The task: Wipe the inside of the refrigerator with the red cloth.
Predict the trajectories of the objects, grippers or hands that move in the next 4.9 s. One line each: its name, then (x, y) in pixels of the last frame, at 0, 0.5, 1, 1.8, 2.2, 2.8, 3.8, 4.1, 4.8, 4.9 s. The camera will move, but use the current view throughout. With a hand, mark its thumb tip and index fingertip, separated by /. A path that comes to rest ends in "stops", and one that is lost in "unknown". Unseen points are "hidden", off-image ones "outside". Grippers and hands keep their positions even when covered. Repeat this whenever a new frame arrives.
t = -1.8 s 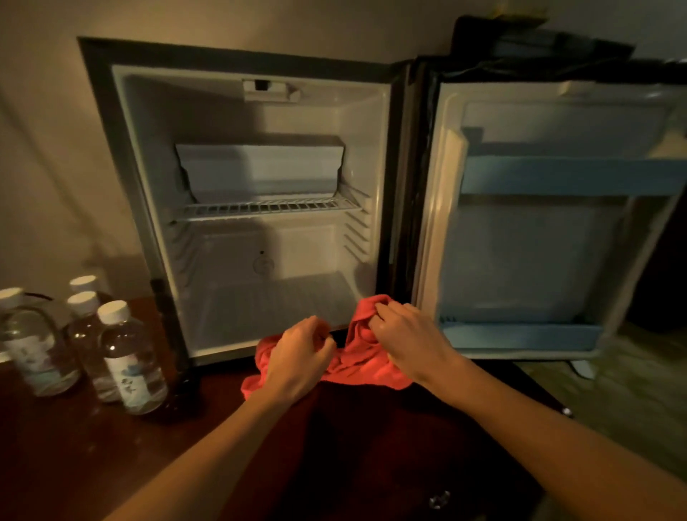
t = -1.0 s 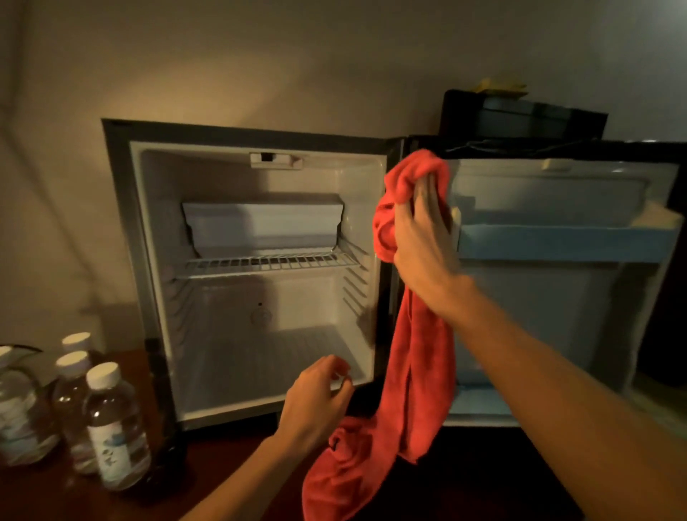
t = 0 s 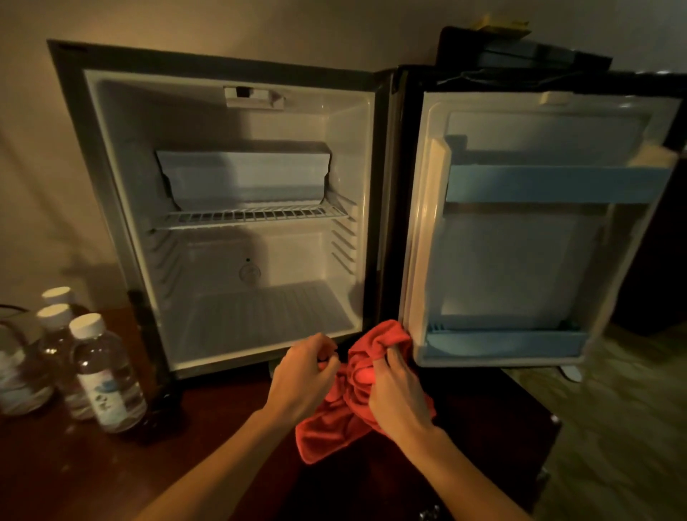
red cloth: (354, 392) (355, 406) (356, 406) (366, 397) (384, 376) (424, 288) (485, 238) (523, 234) (487, 235) (485, 237)
refrigerator door with blue shelves: (531, 223) (531, 223) (531, 223) (531, 223) (531, 223) (531, 223) (528, 230) (526, 231) (564, 249) (564, 249)
left hand: (334, 356)/(333, 354) (348, 365)/(348, 357) (350, 367)/(352, 362) (366, 350)/(361, 351) (373, 326)/(384, 312) (397, 263)/(401, 261) (462, 188)/(471, 152) (461, 193)/(471, 159) (449, 195)/(457, 173) (447, 197)/(457, 173)
right hand: (378, 387)/(374, 349) (376, 389)/(382, 378) (376, 387)/(384, 352) (383, 360)/(377, 332) (377, 290)/(377, 273) (443, 167)/(455, 121) (509, 128)/(472, 94) (536, 123)/(507, 80) (469, 113)/(440, 111) (446, 110)/(418, 114)

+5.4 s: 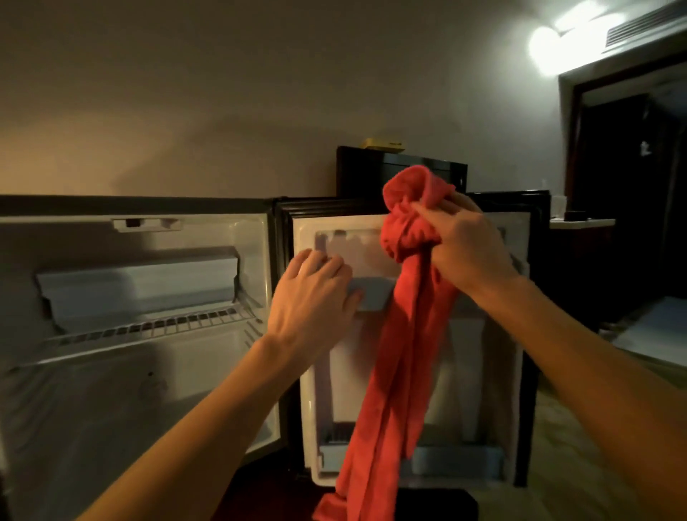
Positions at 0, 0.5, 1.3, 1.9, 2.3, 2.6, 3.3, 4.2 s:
red cloth: (403, 344) (435, 340) (556, 361) (533, 350) (527, 335) (463, 348) (557, 437) outside
refrigerator door with blue shelves: (421, 342) (412, 345) (402, 339) (397, 338) (404, 338) (405, 336) (399, 330) (387, 322)
left hand: (358, 289)/(341, 287) (383, 289)/(378, 285) (427, 290)/(410, 284) (447, 296)/(428, 283) (439, 297)/(429, 285) (424, 307)/(420, 288) (438, 316)/(425, 278) (430, 339)/(432, 297)
right hand: (443, 242)/(416, 205) (450, 236)/(425, 213) (552, 269)/(535, 244) (524, 244)/(505, 205) (450, 233)/(415, 195) (427, 234)/(390, 206) (540, 359)/(532, 333) (519, 476)/(507, 441)

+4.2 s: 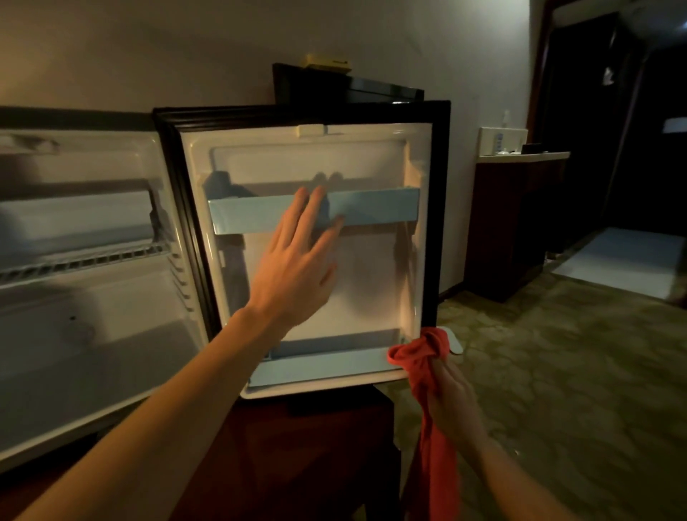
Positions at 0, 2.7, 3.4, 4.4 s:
red cloth: (432, 414) (257, 440) (225, 443) (262, 466)
left hand: (333, 258)/(335, 216) (169, 378)/(181, 376) (93, 437)/(100, 432) (113, 467)/(123, 453)
right hand: (423, 377)/(415, 349) (236, 386)/(228, 341) (215, 376)/(211, 327) (191, 478)/(196, 423)

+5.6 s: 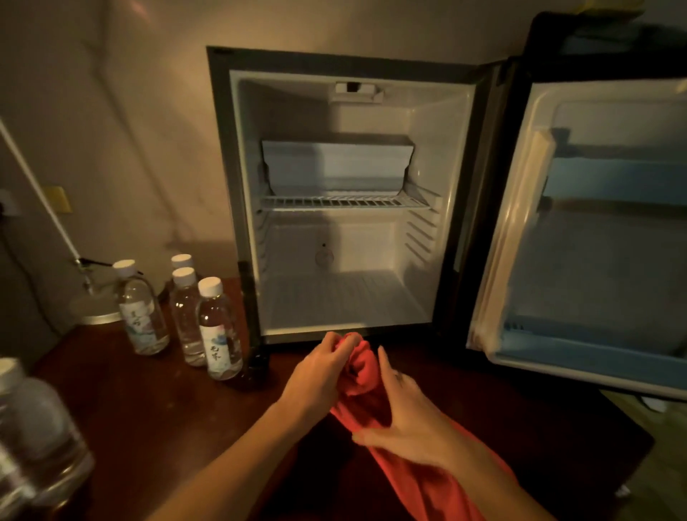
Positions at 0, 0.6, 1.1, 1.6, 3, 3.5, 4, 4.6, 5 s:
red cloth: (392, 440) (358, 429) (356, 370) (473, 278) (428, 337) (463, 143) (455, 225) (445, 208) (450, 239)
left hand: (351, 388)/(362, 337) (303, 395)/(323, 349) (367, 353)/(349, 309) (411, 339)/(421, 302) (456, 415)/(445, 413) (408, 329)/(399, 335) (385, 321)/(382, 313) (383, 312)/(380, 310) (383, 331)/(375, 329)
right hand: (352, 434)/(381, 347) (357, 398)/(344, 385) (364, 327)/(357, 309) (459, 278)/(504, 228) (458, 340)/(452, 330) (511, 124)/(523, 62) (482, 216)/(489, 176) (460, 179)/(470, 162) (471, 205)/(477, 184)

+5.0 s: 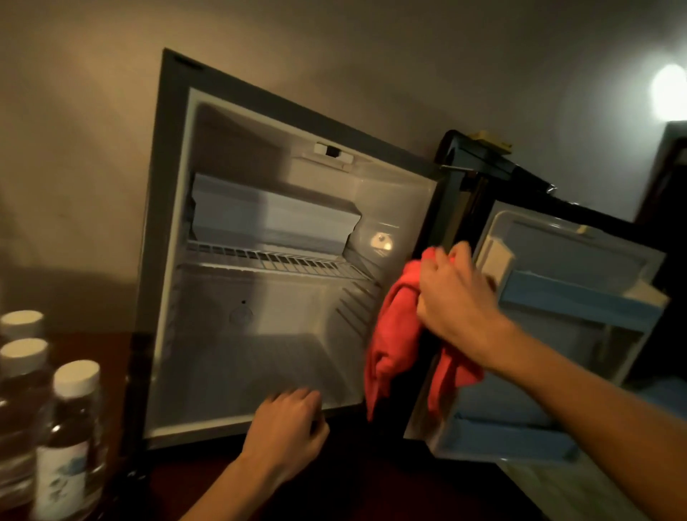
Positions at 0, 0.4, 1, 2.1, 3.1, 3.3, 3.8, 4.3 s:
red cloth: (408, 328) (427, 269) (375, 433) (371, 465) (376, 310) (355, 348) (338, 455) (282, 473)
left hand: (323, 428)/(311, 425) (344, 404)/(337, 398) (325, 416)/(318, 405) (332, 447)/(322, 441) (324, 462)/(312, 459) (316, 464)/(307, 459) (311, 478)/(303, 448) (292, 500)/(264, 412)
right hand: (435, 298)/(436, 275) (448, 234)/(454, 218) (396, 408)/(397, 396) (369, 434)/(366, 415) (390, 284)/(412, 241) (371, 327)/(396, 291) (351, 434)/(351, 424) (285, 468)/(273, 423)

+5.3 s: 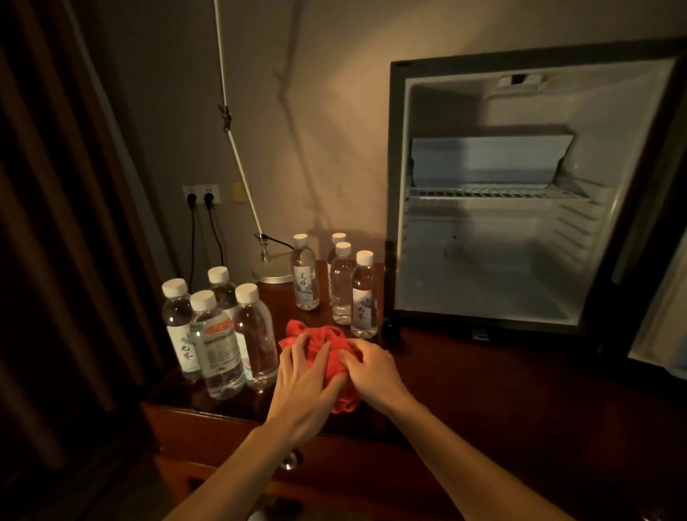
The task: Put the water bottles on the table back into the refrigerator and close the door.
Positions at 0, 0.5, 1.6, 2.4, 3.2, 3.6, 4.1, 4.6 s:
red cloth: (324, 363) (350, 367) stops
water bottle with orange-marked label: (217, 346) (217, 346) (217, 346) (215, 345) (353, 287) (444, 258) (440, 244) (429, 237)
clear water bottle with white cap: (255, 337) (255, 337) (255, 337) (257, 339) (412, 279) (482, 260) (467, 247) (458, 241)
left hand: (345, 370)/(334, 336) (366, 351)/(357, 326) (219, 356)/(180, 326) (235, 345)/(196, 315) (374, 285)/(343, 242) (462, 264)/(444, 224) (451, 246)/(439, 230) (445, 231)/(422, 214)
right hand: (341, 349)/(343, 339) (364, 348)/(368, 335) (250, 354)/(272, 299) (231, 345)/(259, 313) (392, 269)/(417, 247) (466, 250)/(490, 233) (455, 241)/(468, 235) (447, 232)/(458, 225)

